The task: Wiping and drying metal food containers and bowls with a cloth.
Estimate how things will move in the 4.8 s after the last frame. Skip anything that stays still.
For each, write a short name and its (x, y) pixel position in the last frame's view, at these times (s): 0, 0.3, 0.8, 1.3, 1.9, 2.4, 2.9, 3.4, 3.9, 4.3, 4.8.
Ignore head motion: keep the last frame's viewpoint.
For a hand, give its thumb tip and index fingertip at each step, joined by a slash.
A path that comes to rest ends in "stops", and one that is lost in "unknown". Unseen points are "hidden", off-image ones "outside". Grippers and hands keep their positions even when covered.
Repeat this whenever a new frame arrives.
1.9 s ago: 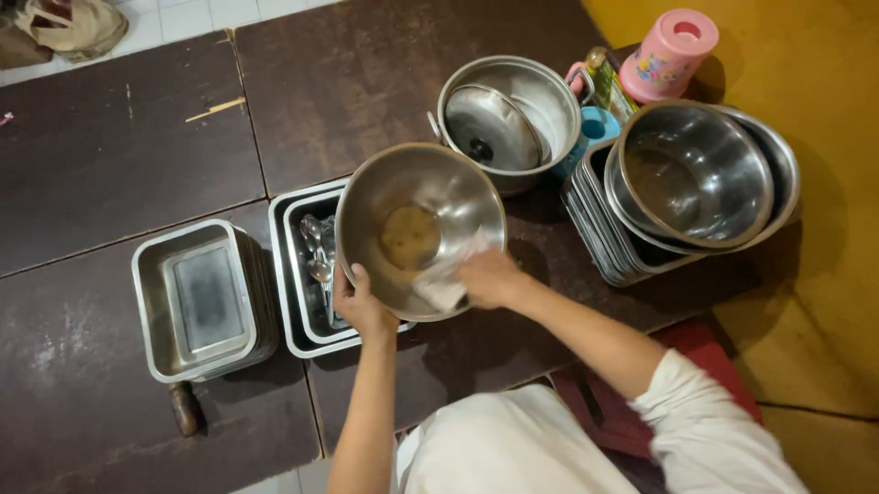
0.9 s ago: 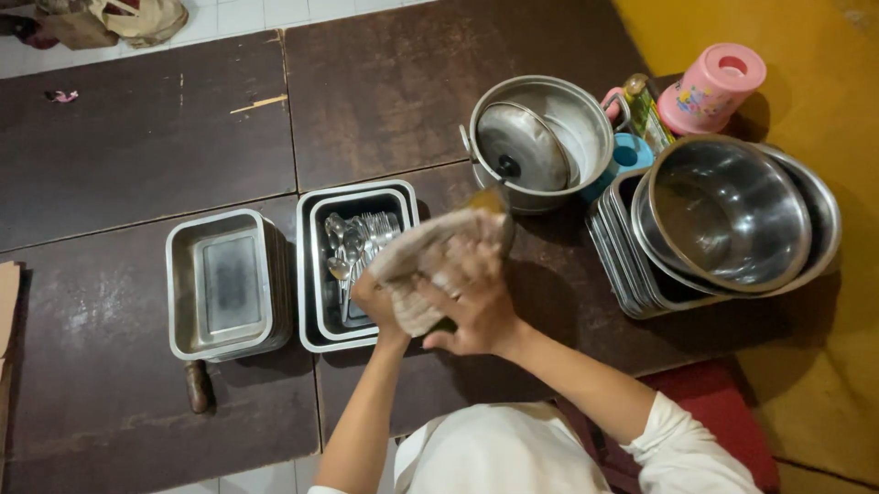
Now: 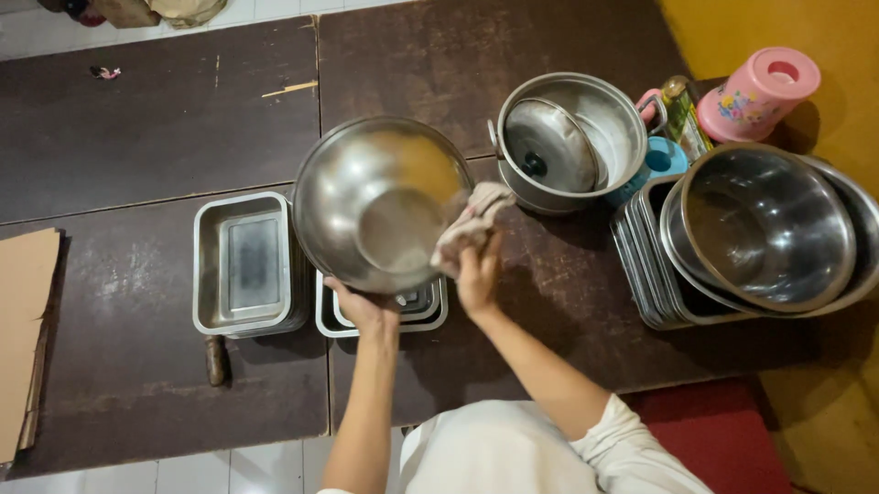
checked dish cloth: (471, 224) (408, 243) (382, 178) (465, 188) (412, 190) (466, 221) (533, 221) (510, 264) (458, 159) (453, 137) (449, 150)
shiny steel mixing bowl: (385, 206) (389, 207) (416, 247) (413, 225) (425, 250) (376, 204) (425, 201) (417, 248) (398, 121) (402, 116) (398, 125)
left hand: (322, 282)/(345, 254) (351, 279)/(384, 248) (366, 281)/(378, 262) (351, 282)/(373, 259) (382, 278)/(388, 300) (335, 266)/(346, 241) (443, 291)/(443, 290) (407, 331)/(409, 317) (401, 292)/(387, 272) (412, 283)/(405, 275) (418, 266)/(415, 260)
right hand: (467, 236)/(482, 210) (407, 272)/(399, 264) (386, 212)/(372, 181) (475, 201)/(474, 157) (411, 213)/(393, 178) (470, 222)/(451, 215) (561, 210)/(538, 186) (491, 273)/(502, 249) (441, 160)/(458, 157) (440, 143)/(462, 131) (432, 153)/(454, 140)

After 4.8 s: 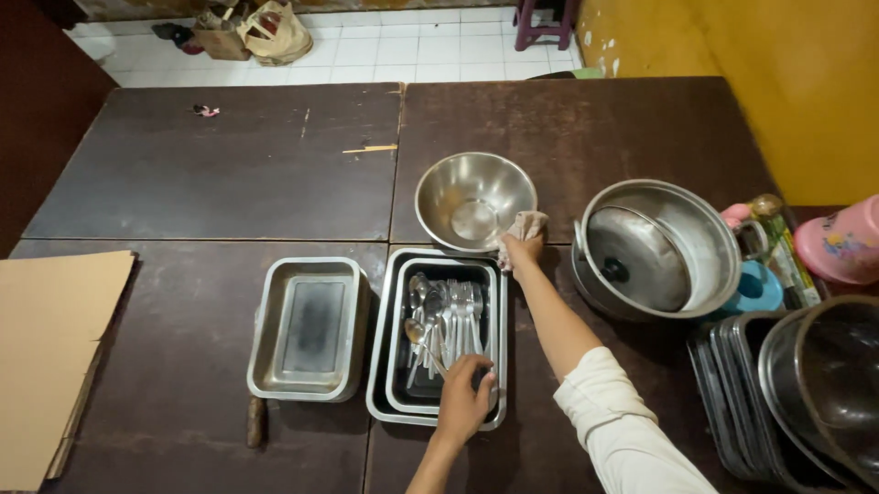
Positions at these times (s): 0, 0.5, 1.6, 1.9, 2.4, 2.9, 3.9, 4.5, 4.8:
checked dish cloth: (522, 233) (568, 300) outside (875, 342) (602, 333) (571, 330) (565, 299) (595, 301) (567, 282)
flat-bottomed steel basin: (845, 380) (845, 380) (817, 342) (690, 312) (558, 308) (529, 313) (520, 304) (547, 318) (562, 327)
left hand: (490, 374)/(488, 366) (524, 341)/(523, 334) (801, 327)/(785, 320) (670, 325)/(663, 303) (510, 342)/(497, 312) (469, 340)/(472, 350) (462, 338)/(464, 330) (494, 347)/(489, 340) (496, 347)/(496, 350)
right hand: (505, 234)/(529, 223) (563, 298)/(560, 296) outside (837, 346)/outside (601, 364)/(589, 343) (568, 362)/(553, 348) (557, 323)/(552, 296) (584, 316)/(580, 291) (557, 312)/(549, 294)

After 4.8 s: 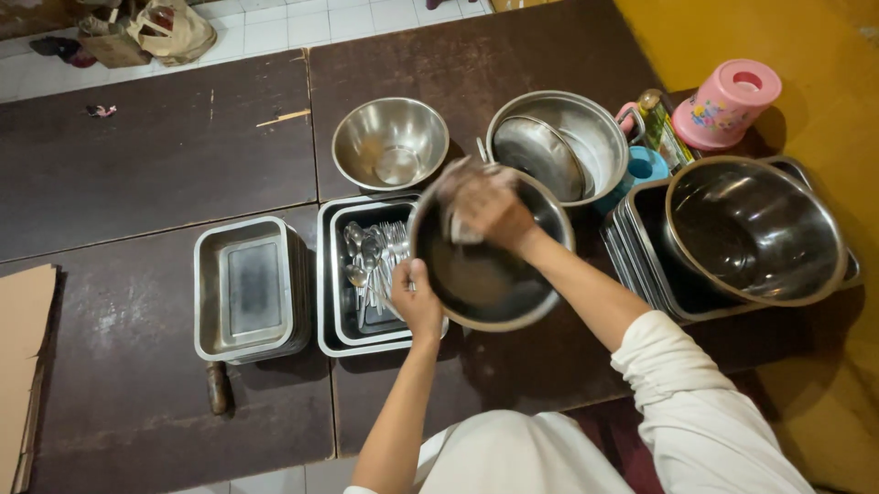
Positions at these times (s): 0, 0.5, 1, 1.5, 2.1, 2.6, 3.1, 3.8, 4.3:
checked dish cloth: (468, 192) (473, 272) (468, 171) (427, 241) (428, 246) (523, 206) (527, 159) (428, 242) (487, 197)
flat-bottomed steel basin: (490, 248) (427, 209) (458, 240) (452, 295) (473, 271) (436, 243) (438, 217) (442, 256) (392, 225)
left hand: (417, 261)/(419, 266) (369, 243)/(373, 254) (401, 263)/(401, 276) (400, 249)/(399, 250) (430, 268)/(421, 255) (363, 254)/(341, 236) (476, 287)/(468, 277) (394, 265)/(404, 275) (330, 286)/(346, 261)
right hand: (466, 221)/(456, 206) (479, 276)/(482, 250) (479, 176)/(472, 140) (437, 228)/(424, 215) (423, 245)/(410, 228) (507, 216)/(520, 201) (506, 173)/(521, 160) (425, 263)/(414, 239) (481, 205)/(480, 187)

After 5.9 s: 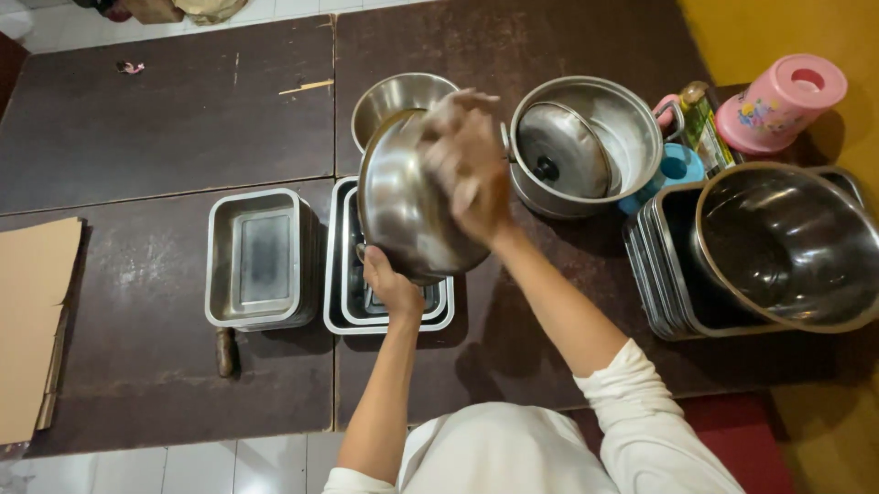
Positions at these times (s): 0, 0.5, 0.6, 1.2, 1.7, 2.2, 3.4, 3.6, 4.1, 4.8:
checked dish cloth: (456, 137) (498, 156) (475, 150) (536, 172) (576, 231) (498, 202) (479, 141) (466, 169) (604, 221) (873, 323)
flat-bottomed steel basin: (423, 196) (428, 212) (440, 219) (460, 224) (467, 220) (418, 157) (414, 122) (406, 119) (413, 119) (413, 119)
large dark steel bowl: (788, 247) (788, 247) (788, 247) (788, 247) (788, 247) (788, 247) (788, 247) (788, 247) (788, 247) (760, 233)
left hand: (367, 249)/(388, 231) (359, 265)/(377, 245) (371, 265)/(386, 245) (438, 301)/(422, 308) (420, 303)/(409, 284) (377, 207)/(365, 195) (385, 151)/(359, 143) (383, 154)/(353, 142) (555, 228)/(554, 213) (691, 235)/(679, 224)
right hand: (453, 168)/(438, 152) (483, 174)/(488, 149) (453, 181)/(449, 153) (541, 183)/(514, 181) (538, 236)/(552, 215) (479, 189)/(496, 173) (465, 137)/(485, 130) (465, 159)/(484, 153) (590, 227)/(606, 209) (863, 311)/outside

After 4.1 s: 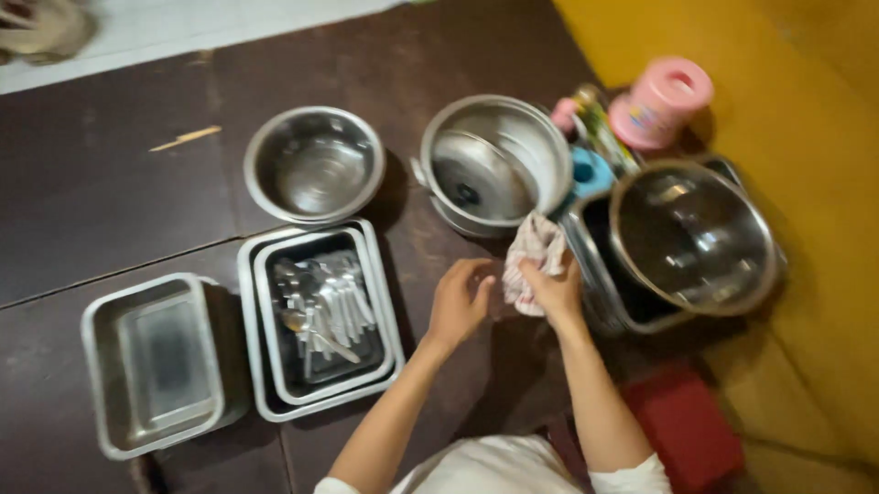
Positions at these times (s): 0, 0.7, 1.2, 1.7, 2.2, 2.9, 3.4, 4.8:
checked dish cloth: (533, 255) (776, 319) (625, 207) (481, 219) (465, 270) (475, 242) (419, 349) (462, 257)
large dark steel bowl: (694, 237) (667, 233) (557, 226) (486, 278) (429, 278) (426, 272) (400, 231) (427, 263)
left hand: (487, 277)/(484, 259) (613, 252)/(600, 242) (508, 268)/(491, 251) (436, 325)/(427, 303) (343, 337)/(325, 315) (343, 306)/(332, 286) (316, 302)/(298, 289) (353, 306)/(336, 286)
right hand: (521, 264)/(532, 242) (767, 311)/(795, 293) (622, 210)/(630, 187) (454, 236)/(439, 230) (456, 295)/(445, 265) (473, 281)/(467, 253) (431, 353)/(415, 345) (455, 279)/(457, 267)

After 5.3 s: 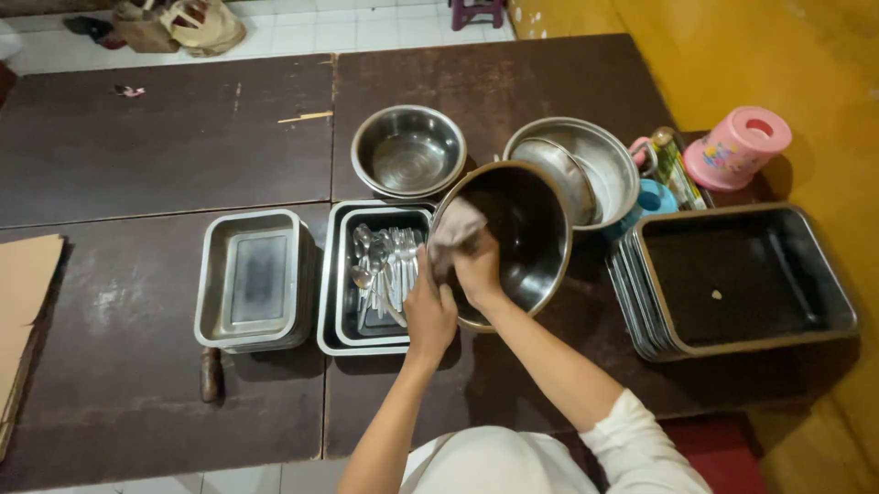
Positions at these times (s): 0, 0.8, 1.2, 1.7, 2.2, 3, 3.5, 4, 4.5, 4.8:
checked dish cloth: (456, 229) (535, 211) (476, 247) (522, 219) (444, 289) (540, 204) (535, 219) (550, 191) (509, 212) (560, 191)
large dark steel bowl: (500, 244) (498, 256) (519, 226) (483, 251) (477, 223) (458, 234) (486, 249) (471, 239) (483, 256) (457, 202)
left hand: (441, 286)/(420, 244) (440, 291)/(431, 246) (463, 267)/(452, 232) (419, 235)/(413, 217) (403, 212)/(399, 199) (386, 235)/(386, 241) (423, 243)/(411, 206) (395, 249)/(392, 225) (418, 251)/(418, 213) (386, 255)/(379, 240)
right hand: (452, 238)/(458, 224) (550, 198)/(542, 191) (468, 255)/(466, 240) (506, 247)/(499, 220) (465, 310)/(463, 304) (528, 224)/(532, 199) (542, 220)/(554, 195) (538, 206)/(549, 183) (528, 197)/(529, 180) (531, 211)/(556, 192)

